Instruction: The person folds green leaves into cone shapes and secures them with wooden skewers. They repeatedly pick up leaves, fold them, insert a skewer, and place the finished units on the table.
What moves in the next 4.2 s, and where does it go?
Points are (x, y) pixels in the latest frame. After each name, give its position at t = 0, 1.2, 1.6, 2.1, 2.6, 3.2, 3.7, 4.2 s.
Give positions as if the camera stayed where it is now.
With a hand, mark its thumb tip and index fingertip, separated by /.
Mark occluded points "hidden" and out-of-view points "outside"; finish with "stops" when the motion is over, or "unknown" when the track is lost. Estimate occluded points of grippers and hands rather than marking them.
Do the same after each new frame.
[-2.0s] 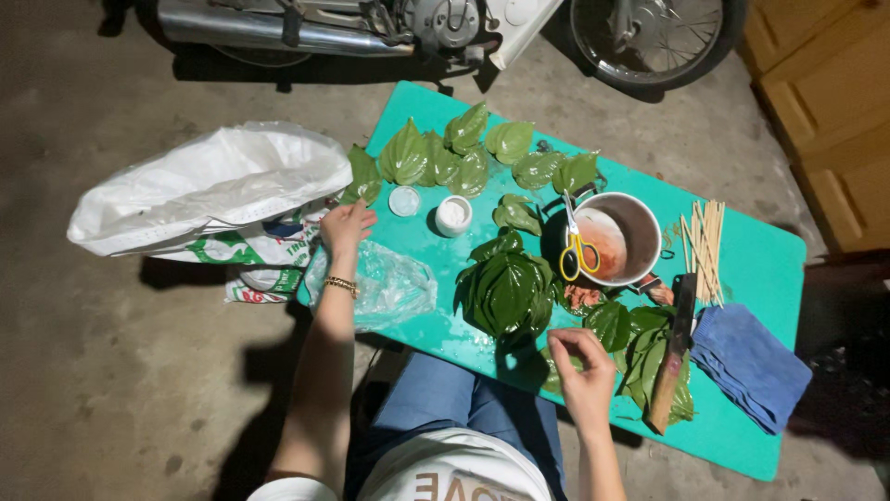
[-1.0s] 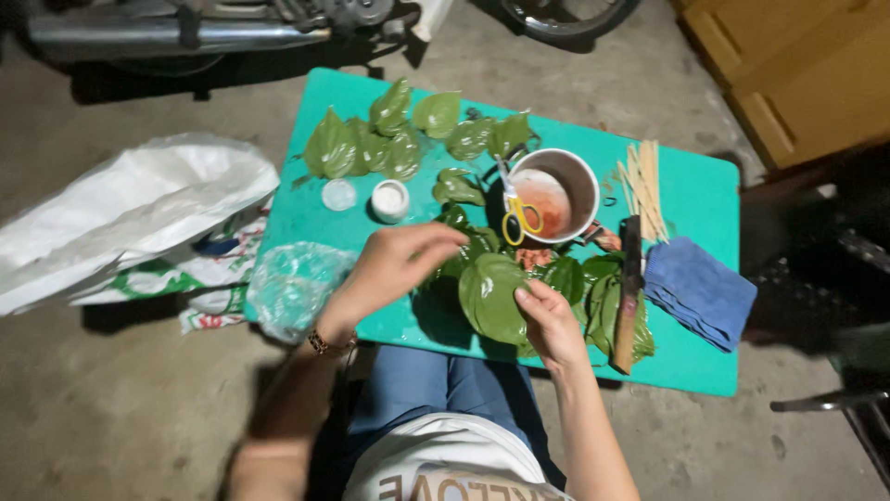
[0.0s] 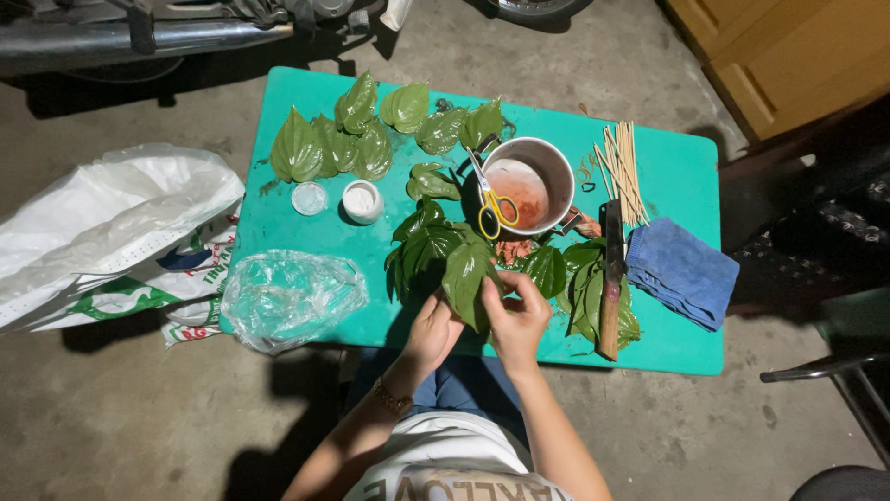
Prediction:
green betel leaf: (470, 278) (449, 258) (447, 254) (452, 250) (455, 250) (460, 253) (475, 245) (475, 249)
left hand: (451, 292)/(468, 272) (457, 277)/(466, 265) (440, 273)/(460, 261) (455, 268)/(466, 261) (467, 277)/(451, 278) (466, 291)/(461, 247) (450, 282)/(448, 244) (461, 312)/(471, 294)
right hand: (487, 282)/(493, 276) (471, 301)/(472, 276) (472, 301)/(463, 278) (473, 300)/(466, 273) (480, 283)/(490, 266) (474, 270)/(471, 252) (480, 269)/(484, 263) (479, 276)/(480, 265)

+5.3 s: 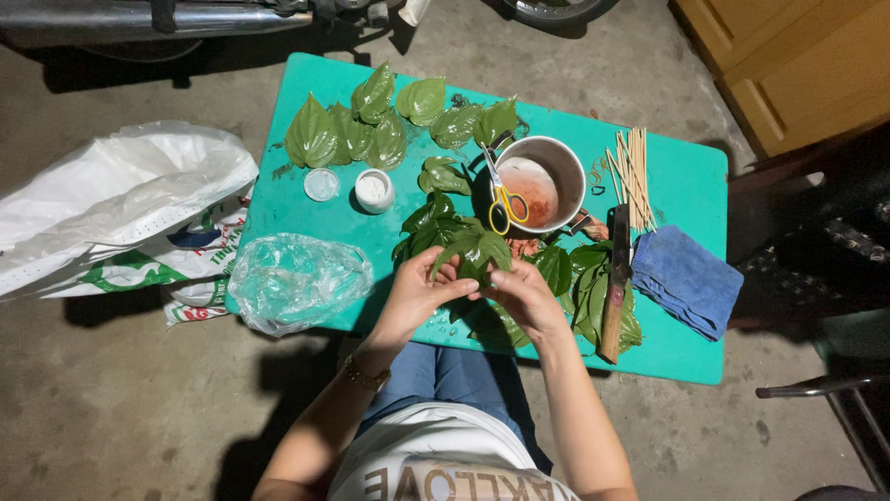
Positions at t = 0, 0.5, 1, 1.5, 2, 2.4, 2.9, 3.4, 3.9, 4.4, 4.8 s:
green betel leaf: (473, 252) (476, 256) (483, 264) (470, 252) (471, 251) (477, 249) (468, 260) (461, 247) (457, 240) (468, 236) (470, 250)
left hand: (472, 287)/(466, 266) (463, 288)/(467, 272) (460, 305)/(474, 270) (463, 272)/(466, 256) (465, 271)/(470, 260) (471, 288)/(478, 262) (470, 282)/(465, 258) (466, 269)/(470, 257) (466, 254)/(457, 246) (470, 259)/(465, 241) (460, 257)/(465, 247)
right hand: (492, 280)/(481, 270) (484, 282)/(482, 271) (489, 278)/(486, 258) (485, 276)/(482, 266) (482, 273)/(481, 266) (489, 271)/(485, 251) (487, 273)/(480, 257) (489, 264)/(492, 251) (479, 265)/(481, 257) (475, 266)/(476, 247) (488, 268)/(481, 247)

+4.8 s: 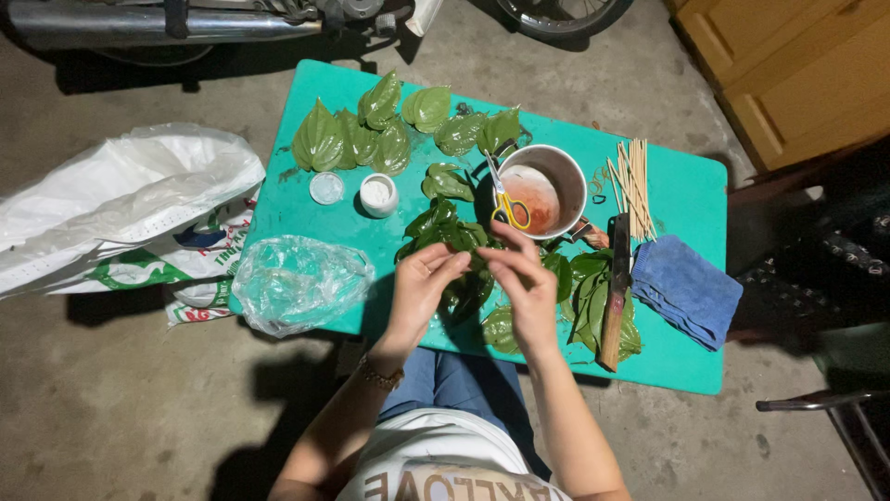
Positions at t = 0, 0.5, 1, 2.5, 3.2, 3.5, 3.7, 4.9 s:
green betel leaf: (473, 253) (490, 264) (507, 261) (643, 275) (641, 273) (641, 272) (642, 270) (641, 263)
knife with wooden handle: (616, 291) (616, 291) (616, 291) (636, 283) (635, 282) (705, 278) (691, 284) (659, 297)
left hand: (462, 261)/(467, 251) (480, 279)/(478, 262) (500, 282)/(496, 268) (634, 269)/(631, 259) (625, 280)/(624, 271) (624, 277)/(623, 269) (623, 276)/(621, 268) (633, 258)/(627, 248)
right hand: (490, 271)/(483, 250) (492, 285)/(495, 276) (511, 279)/(513, 276) (625, 336)/(656, 321) (631, 333)/(648, 322) (681, 335)/(702, 328) (684, 330)/(704, 324) (642, 279)/(639, 278)

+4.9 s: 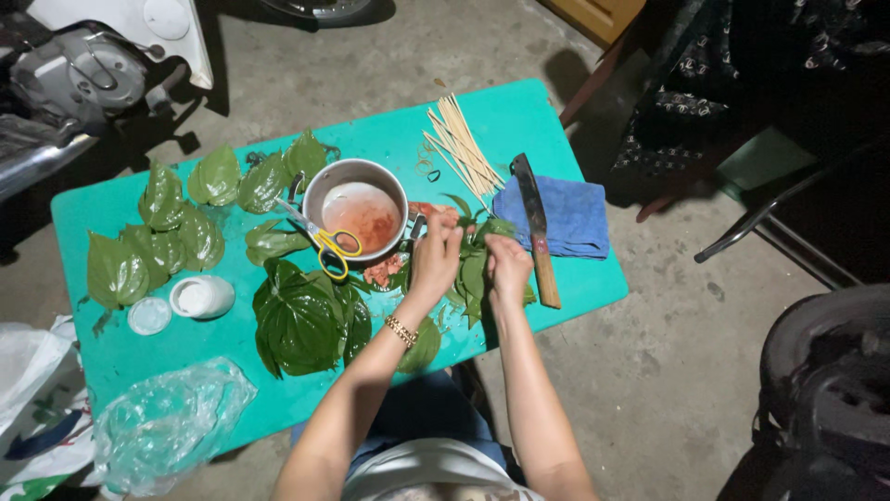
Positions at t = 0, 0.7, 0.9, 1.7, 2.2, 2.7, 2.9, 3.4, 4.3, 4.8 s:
green betel leaf: (476, 225) (455, 212) (439, 222) (413, 243) (408, 251) (406, 267) (379, 294) (415, 294) (532, 279) (527, 279)
left hand: (458, 229)/(450, 221) (423, 234)/(418, 230) (412, 242)/(407, 239) (389, 265)/(387, 243) (384, 271)/(378, 255) (374, 293)/(370, 269) (370, 301)/(354, 274) (404, 317)/(401, 297) (436, 163)/(438, 161) (420, 150)/(418, 150)
right hand: (490, 237)/(488, 237) (456, 228)/(461, 217) (439, 235)/(440, 223) (414, 259)/(408, 244) (407, 268)/(402, 240) (408, 277)/(412, 253) (396, 341)/(417, 237) (415, 321)/(411, 297) (535, 287)/(540, 272) (532, 287)/(538, 270)

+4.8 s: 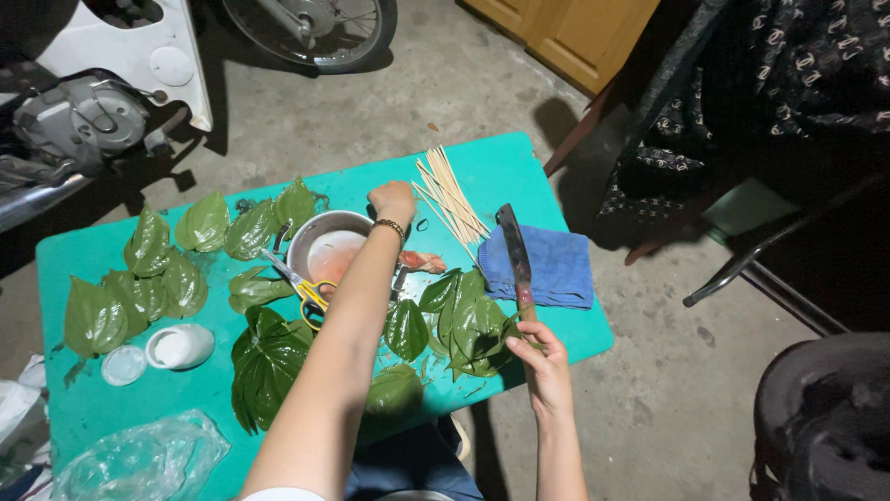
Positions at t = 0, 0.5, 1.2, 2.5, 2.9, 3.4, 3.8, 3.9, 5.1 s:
green betel leaf: (506, 334) (495, 334) (440, 341) (376, 418) (381, 405) (374, 418) (338, 457) (338, 459) (353, 439)
left hand: (404, 199)/(403, 198) (436, 213)/(433, 207) (415, 348)/(422, 329) (325, 500)/(342, 487) (309, 403)/(307, 417) (315, 404)/(353, 376) (318, 431)/(355, 420) (317, 450)/(352, 437) (320, 456)/(319, 444)
right hand: (511, 343)/(517, 325) (509, 332)/(515, 314) (452, 364)/(443, 326) (386, 403)/(402, 397) (389, 401)/(403, 392) (383, 437)/(400, 438) (363, 472)/(380, 467) (366, 469)/(381, 463) (365, 429)/(383, 420)

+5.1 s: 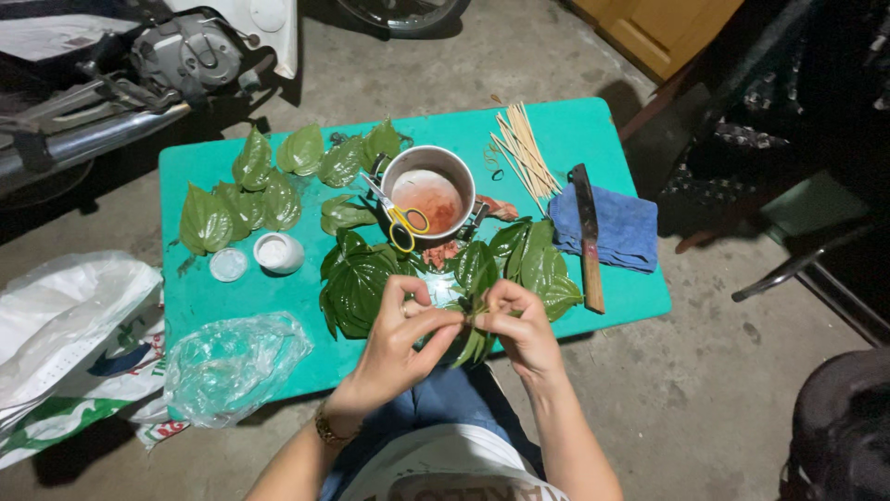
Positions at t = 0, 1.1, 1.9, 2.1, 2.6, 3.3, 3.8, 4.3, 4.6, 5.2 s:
green betel leaf: (473, 324) (443, 309) (221, 302) (198, 300) (190, 290) stops
green betel leaf: (204, 220) (204, 220) (204, 220) (204, 220) (204, 220) (212, 201) (298, 274) (373, 296) (381, 291) (378, 288)
left hand: (456, 326)/(459, 313) (425, 301)/(427, 291) (220, 296)/(218, 297) (200, 296)/(196, 297) (175, 233)/(169, 230) (211, 232)/(203, 230) (246, 272)/(242, 265) (317, 265)/(316, 254) (369, 307)/(382, 294) (354, 306)/(372, 288)
right hand: (479, 321)/(497, 315) (475, 309)/(476, 314) (412, 323)/(413, 329) (406, 322)/(407, 328) (404, 324)/(403, 331) (408, 308)/(408, 315) (400, 261)/(389, 268) (385, 290)/(376, 270) (385, 286)/(380, 269) (378, 291)/(381, 267)

